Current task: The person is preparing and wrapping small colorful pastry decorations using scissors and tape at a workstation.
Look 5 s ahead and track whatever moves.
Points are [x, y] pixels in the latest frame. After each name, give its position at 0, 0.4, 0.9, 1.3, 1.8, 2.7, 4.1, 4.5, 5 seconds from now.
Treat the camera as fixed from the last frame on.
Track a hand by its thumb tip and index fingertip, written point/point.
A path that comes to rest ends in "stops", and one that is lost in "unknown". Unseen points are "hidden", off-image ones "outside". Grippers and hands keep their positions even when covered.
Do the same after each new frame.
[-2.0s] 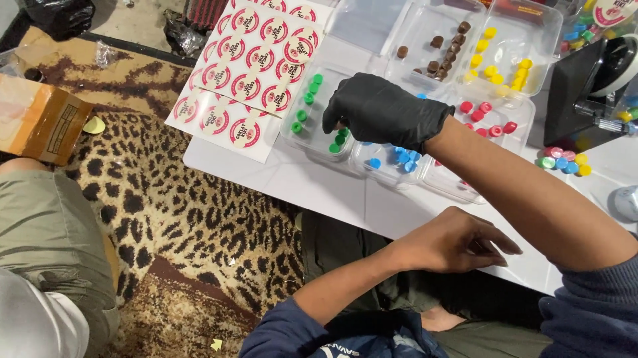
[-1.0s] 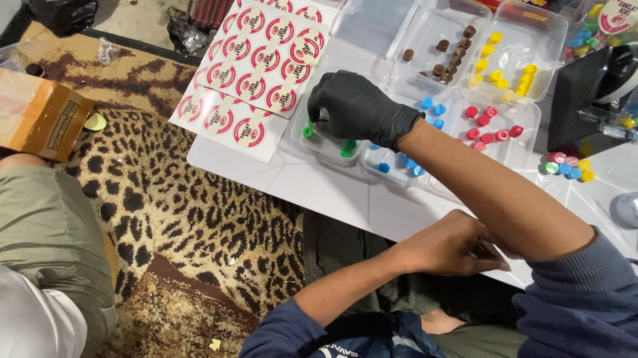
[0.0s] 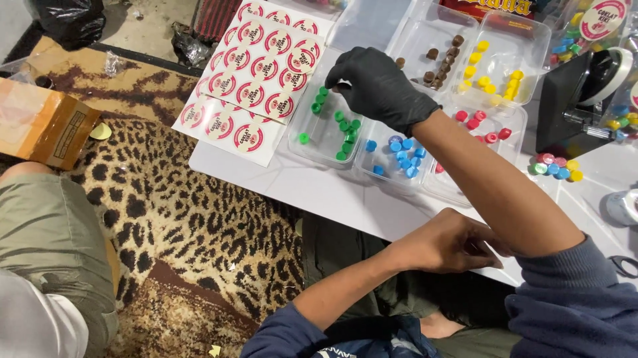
small green cap-shaped decoration: [320, 99] [320, 99] [320, 99] [320, 99] [315, 110] [373, 96] outside outside outside
left hand: [496, 267]/[508, 253] [495, 267]/[498, 258] [494, 267]/[495, 255] [498, 265]/[499, 255] [495, 266]/[494, 257] [503, 259]/[517, 242] [509, 238]/[524, 216] [510, 238]/[528, 211] [511, 235]/[527, 209]
right hand: [336, 88]/[327, 87] [321, 110]/[320, 99] [322, 108]/[322, 98] [320, 111]/[302, 104] [324, 113]/[320, 105] [387, 106]/[386, 94] [534, 239]/[543, 240] [533, 236]/[543, 239] [546, 237]/[573, 245]

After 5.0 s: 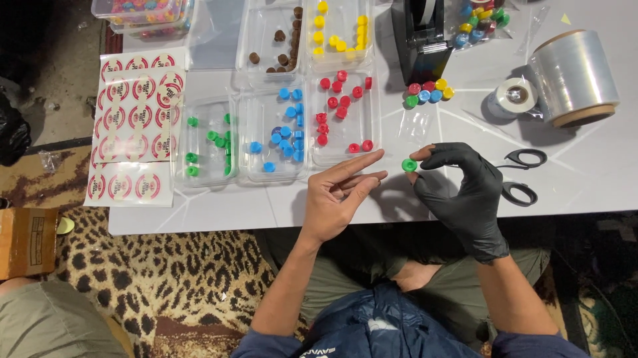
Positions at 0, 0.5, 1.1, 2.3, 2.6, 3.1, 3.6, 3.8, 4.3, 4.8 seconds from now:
small green cap-shaped decoration: [409, 165] [382, 172] [377, 174] [377, 172] [373, 169] [378, 173] [379, 175] [380, 178] [379, 170] [371, 158]
left hand: [377, 181]/[378, 152] [370, 180]/[377, 154] [381, 182]/[378, 159] [383, 180]/[361, 133] [374, 174]/[357, 134] [379, 180]/[364, 140] [382, 183]/[368, 146] [385, 186]/[371, 149] [352, 168]/[369, 135] [369, 166]/[361, 139]
right hand: [405, 170]/[423, 169] [386, 175]/[393, 175] [377, 197]/[396, 133] [377, 188]/[380, 144] [379, 178]/[380, 142] [391, 191]/[409, 131] [384, 183]/[381, 148] [383, 183]/[377, 155] [382, 171]/[382, 138] [372, 162]/[384, 132]

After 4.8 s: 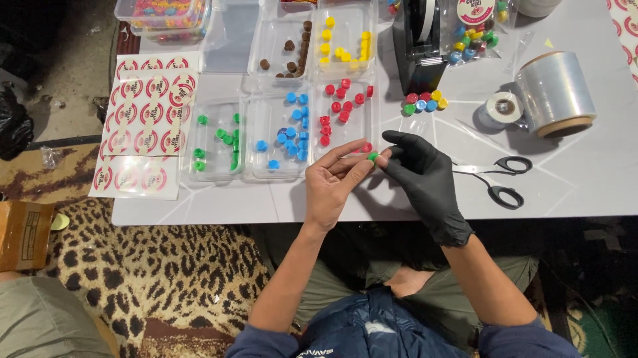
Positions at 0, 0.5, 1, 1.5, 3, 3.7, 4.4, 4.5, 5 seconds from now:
small green cap-shaped decoration: [373, 156] [372, 158] [371, 160] [374, 161] hidden [375, 168] [383, 173] stops
left hand: [371, 164]/[364, 139] [369, 159]/[360, 138] [368, 161]/[357, 138] [373, 162]/[360, 137] [375, 167]/[368, 141] [388, 181]/[364, 133] [387, 181]/[375, 140] [386, 181]/[375, 142] [388, 182]/[380, 144]
right hand: [373, 160]/[385, 134] [394, 156]/[403, 132] [378, 169]/[375, 168] [386, 170]/[380, 170] [387, 166]/[383, 169] [381, 163]/[381, 165] [382, 178]/[397, 124] [381, 177]/[392, 129] [381, 192]/[381, 148]

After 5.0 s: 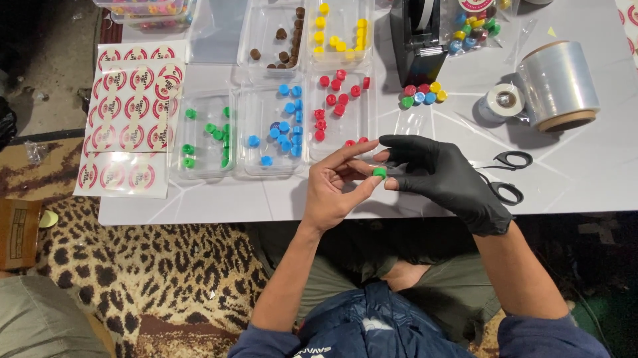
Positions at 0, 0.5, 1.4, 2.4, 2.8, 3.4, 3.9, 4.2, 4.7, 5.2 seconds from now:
small green cap-shaped decoration: [380, 173] [387, 183] [377, 168] [372, 160] [367, 155] [376, 164] [380, 172] [384, 173] [388, 180] [404, 195]
left hand: [385, 181]/[377, 141] [388, 191]/[383, 149] [383, 177]/[380, 149] [376, 167]/[374, 149] [369, 159]/[365, 145] [375, 167]/[370, 142] [383, 173]/[378, 139] [381, 172]/[378, 143] [385, 179]/[394, 154] [402, 196]/[408, 165]
right hand: [378, 190]/[378, 144] [403, 159]/[388, 179] [391, 162]/[387, 160] [381, 174]/[391, 156] [392, 174]/[376, 169] [404, 176]/[412, 139] [376, 170]/[384, 169] [378, 168]/[387, 172] [391, 195]/[402, 176] [400, 198]/[405, 186]

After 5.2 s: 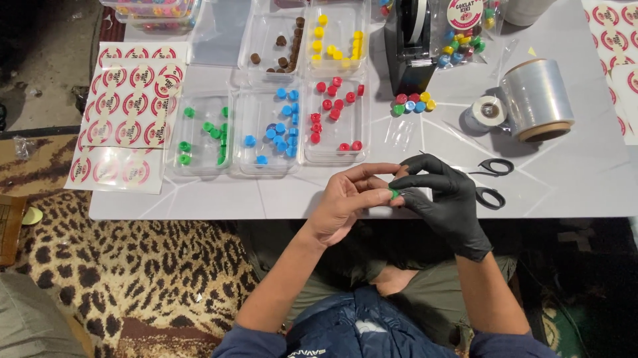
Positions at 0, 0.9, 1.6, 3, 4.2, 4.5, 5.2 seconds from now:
small green cap-shaped decoration: [394, 194] [387, 187] [390, 193] [384, 160] [390, 160] [394, 169] [390, 177]
left hand: [392, 194]/[398, 166] [385, 193]/[389, 164] [392, 201]/[393, 172] [395, 166]/[392, 155] [386, 156]/[390, 153] [386, 166]/[390, 160] [391, 181]/[391, 171]
right hand: [389, 198]/[395, 186] [393, 214]/[393, 172] [396, 198]/[394, 186] [403, 168]/[391, 161] [385, 166]/[394, 152] [396, 168]/[393, 161] [393, 183]/[397, 175]

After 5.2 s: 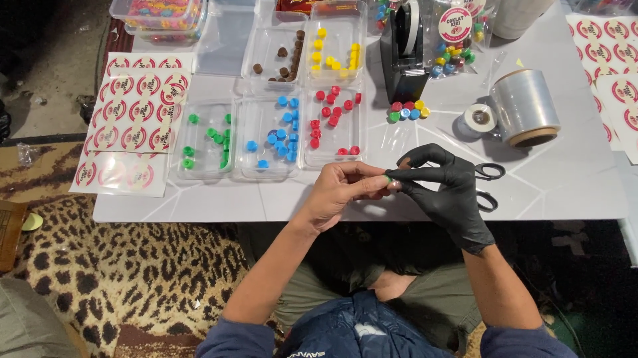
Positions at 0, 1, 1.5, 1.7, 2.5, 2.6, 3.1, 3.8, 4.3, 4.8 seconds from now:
small green cap-shaped decoration: [387, 179] [383, 170] [384, 154] [384, 152] [384, 155] [382, 159] [377, 160] [380, 166] [383, 165] [385, 170]
left hand: [388, 181]/[388, 173] [387, 177]/[385, 166] [390, 162]/[383, 150] [387, 160]/[380, 148] [388, 163]/[383, 147] [388, 165]/[383, 146] [380, 162]/[378, 149] [382, 166]/[377, 165] [389, 169]/[384, 157] [391, 175]/[385, 162]
right hand: [390, 185]/[394, 176] [391, 170]/[393, 163] [388, 154]/[395, 148] [393, 149]/[396, 144] [399, 161]/[390, 149] [396, 162]/[388, 153] [392, 166]/[383, 158] [384, 175]/[387, 162] [386, 172]/[386, 162] [396, 170]/[392, 174]

